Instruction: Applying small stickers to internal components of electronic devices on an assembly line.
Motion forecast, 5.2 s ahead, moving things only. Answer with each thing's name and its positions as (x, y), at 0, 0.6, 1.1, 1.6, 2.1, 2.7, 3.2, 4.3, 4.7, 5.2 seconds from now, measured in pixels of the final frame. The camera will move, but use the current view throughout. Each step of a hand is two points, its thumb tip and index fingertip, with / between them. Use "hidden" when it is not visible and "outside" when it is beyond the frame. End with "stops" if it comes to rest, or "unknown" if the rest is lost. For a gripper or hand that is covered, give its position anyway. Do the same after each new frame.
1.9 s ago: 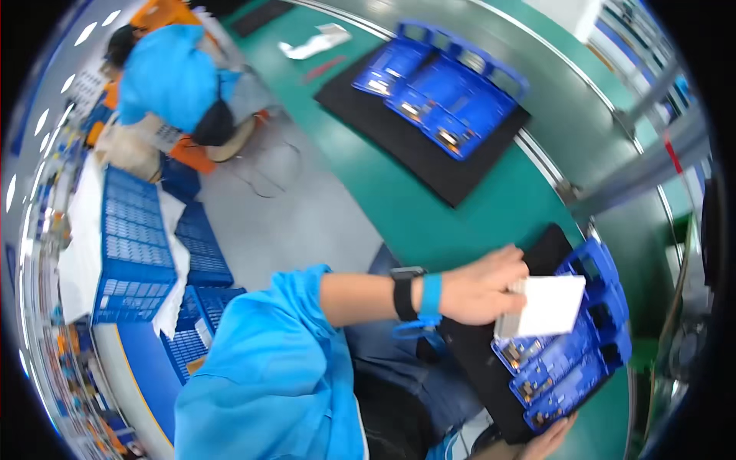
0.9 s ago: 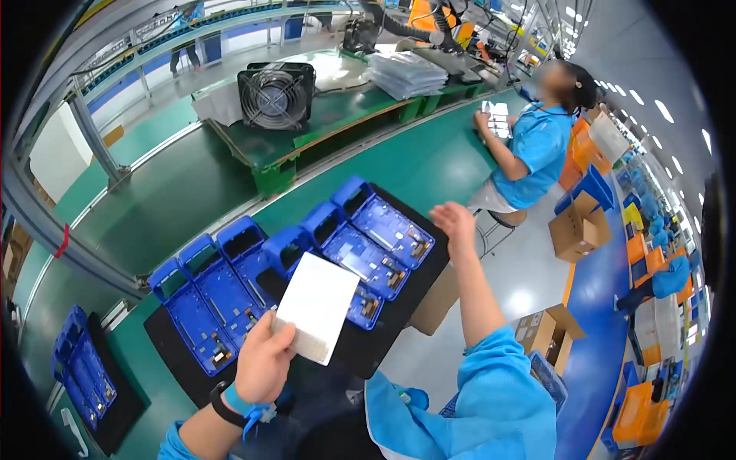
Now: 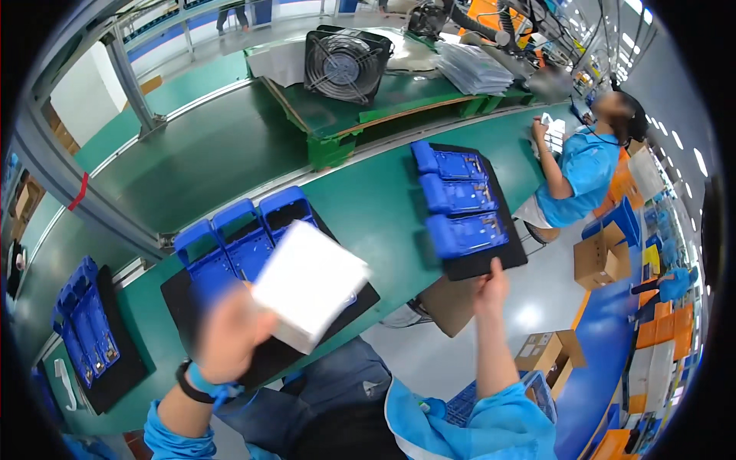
white sheets of gray stickers: (308, 285) (213, 248) (233, 269) (227, 277) (202, 265) (208, 273) (211, 274) (213, 277) (213, 279) (205, 270)
black tray with three blue housings: (467, 210) (468, 178) (405, 189) stops
small gray sticker: hidden hidden hidden (255, 304) (321, 282) (330, 286) (330, 285) (347, 286) (347, 288) hidden
left hand: (273, 315)/(277, 296) (202, 277)/(207, 268) (222, 303)/(226, 294) (219, 302)/(225, 292) (192, 287)/(199, 278) (190, 289)/(195, 275) (190, 284)/(194, 278) (190, 284)/(194, 277) (189, 285)/(194, 279) (200, 294)/(204, 279)
right hand: (495, 258)/(488, 263) (531, 200)/(536, 203) (264, 300)/(259, 296) (260, 299)/(253, 300) (329, 273)/(323, 273) (336, 278)/(328, 278) (338, 280)/(328, 279) (353, 279)/(342, 280) (354, 280)/(343, 281) (328, 273)/(317, 271)

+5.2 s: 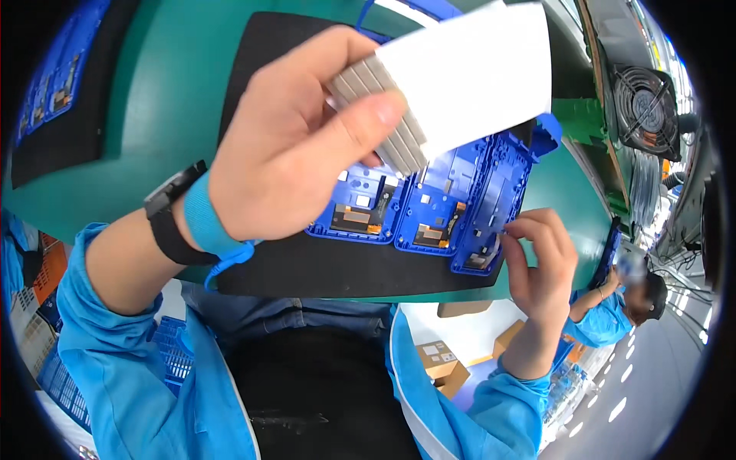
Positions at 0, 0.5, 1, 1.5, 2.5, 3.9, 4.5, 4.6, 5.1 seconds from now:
white sheets of gray stickers: (451, 86) (455, 96) (451, 103) (398, 45) (379, 76) (429, 69) (447, 85) (440, 87) (387, 24)
small gray sticker: hidden hidden (428, 156) (446, 203) (429, 203) (447, 221) hidden hidden hidden
small gray sticker: hidden hidden hidden hidden hidden hidden hidden (430, 135) (418, 177)
left hand: (396, 109)/(401, 81) (413, 132)/(413, 106) (417, 135)/(411, 115) (362, 105)/(396, 60) (375, 87)/(398, 63) (404, 68)/(408, 57) (416, 122)/(417, 103) (412, 128)/(414, 110) (368, 33)/(374, 39)
right hand: (509, 236)/(512, 230) (439, 160)/(452, 152) (435, 153)/(440, 155) (464, 200)/(462, 196) (449, 203)/(447, 199) (465, 221)/(462, 216) (440, 134)/(451, 130) (433, 137)/(444, 133) (425, 173)/(429, 172)

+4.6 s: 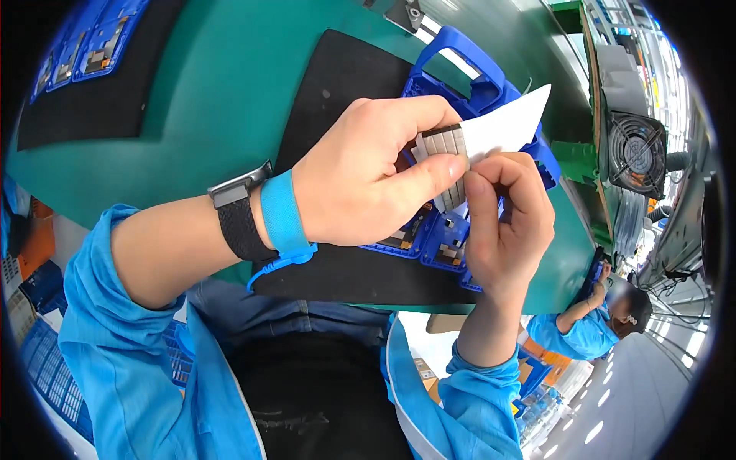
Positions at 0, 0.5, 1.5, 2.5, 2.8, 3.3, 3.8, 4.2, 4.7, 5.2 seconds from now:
white sheets of gray stickers: (483, 137) (458, 81) (535, 236) (584, 205) (547, 215) (491, 324) (538, 296) (501, 52) (386, 51) (341, 248)
small gray sticker: (466, 171) (453, 203) hidden hidden (413, 222) hidden hidden hidden hidden hidden
left hand: (461, 166)/(457, 150) (445, 86)/(441, 88) (498, 212)/(490, 205) (485, 186)/(494, 176) (481, 179)/(486, 179) (476, 288)/(479, 280) (490, 261)/(493, 254) (449, 79)/(439, 61) (358, 55)/(362, 47) (287, 269)/(300, 262)
right hand: (467, 172)/(478, 172) (458, 201)/(464, 201) (454, 209)/(440, 194) (442, 217)/(433, 204) (426, 221)/(425, 216) (444, 235)/(447, 217) (440, 241)/(439, 224) (410, 261)/(419, 229) (511, 262)/(541, 243) (335, 339)/(335, 317)

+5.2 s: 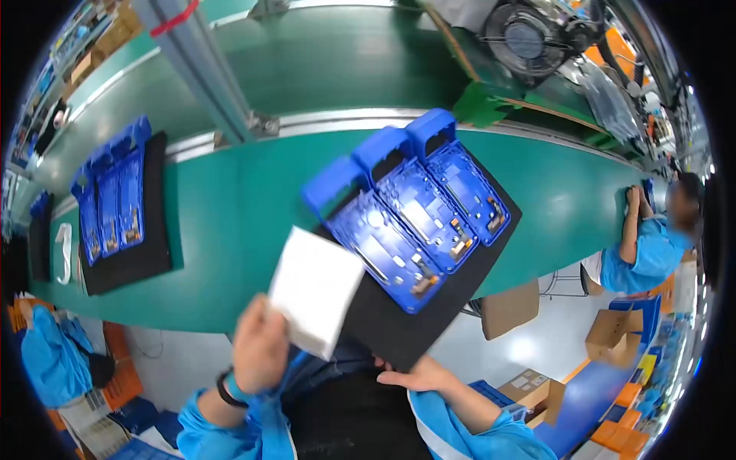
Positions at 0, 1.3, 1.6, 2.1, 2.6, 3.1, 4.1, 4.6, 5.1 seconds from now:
white sheets of gray stickers: (314, 291) (160, 286) (192, 271) (205, 349) (138, 370) (171, 313) (379, 193) (367, 244) (361, 265)
black tray with three blue housings: (408, 242) (585, 208) (624, 196) stops
black tray with three blue housings: (121, 213) (121, 213) (121, 213) (120, 219) (138, 257) (287, 278) (335, 254) stops
left hand: (278, 315)/(289, 310) (165, 320)/(159, 302) (203, 322)/(200, 305) (221, 381)/(216, 371) (156, 399)/(155, 387) (174, 355)/(179, 346) (339, 244)/(352, 234) (350, 301)/(350, 287) (346, 312)/(347, 306)
right hand: (381, 378)/(377, 360) (619, 234)/(623, 232) (330, 204)/(328, 190) (157, 172)/(163, 185) (172, 265)/(175, 264) (407, 250)/(395, 236) (459, 246)/(466, 236) (368, 286)/(370, 284) (365, 298)/(367, 303)

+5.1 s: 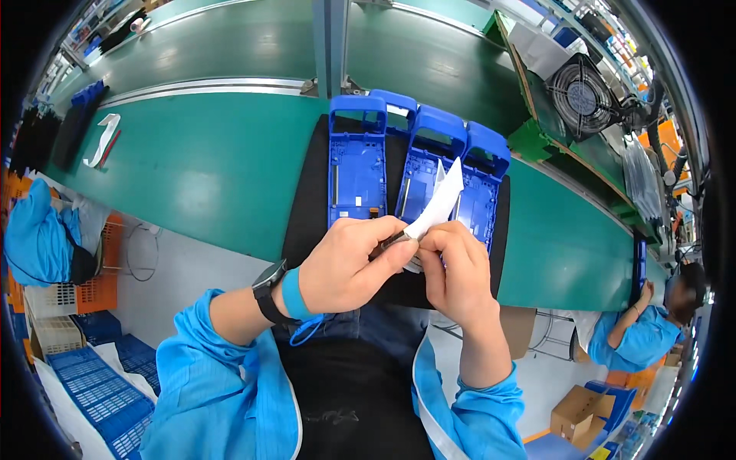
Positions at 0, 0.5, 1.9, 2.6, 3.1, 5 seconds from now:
white sheets of gray stickers: (435, 210) (419, 166) (359, 136) (366, 147) (365, 152) (364, 156)
small gray sticker: (419, 246) (472, 250) (469, 252) (470, 253) (467, 254) hidden
left hand: (411, 246)/(406, 248) (383, 180)/(388, 190) (338, 112)/(343, 118) (334, 119)/(338, 116) (335, 122)/(339, 119) (336, 117)/(343, 114)
right hand: (423, 247)/(427, 247) (481, 247)/(478, 252) (478, 252)/(475, 246) stops

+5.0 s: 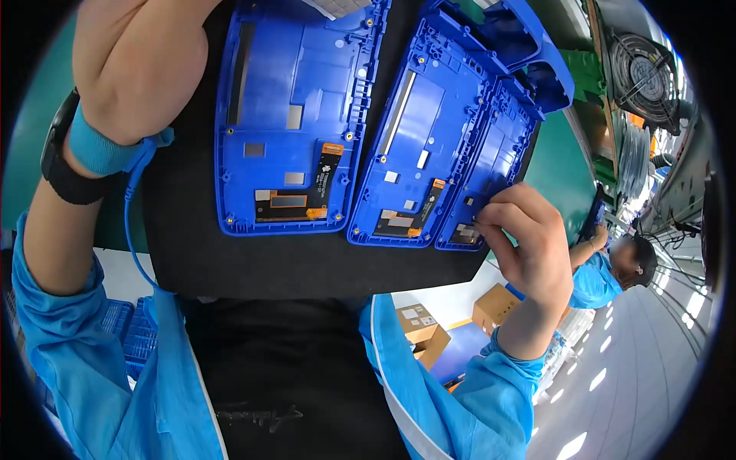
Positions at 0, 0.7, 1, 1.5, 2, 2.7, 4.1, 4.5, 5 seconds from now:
white sheets of gray stickers: (339, 7) (346, 8) (348, 9) outside (512, 39) outside outside outside outside
small gray sticker: hidden hidden hidden hidden hidden (463, 148) (397, 186) (428, 206) (431, 212)

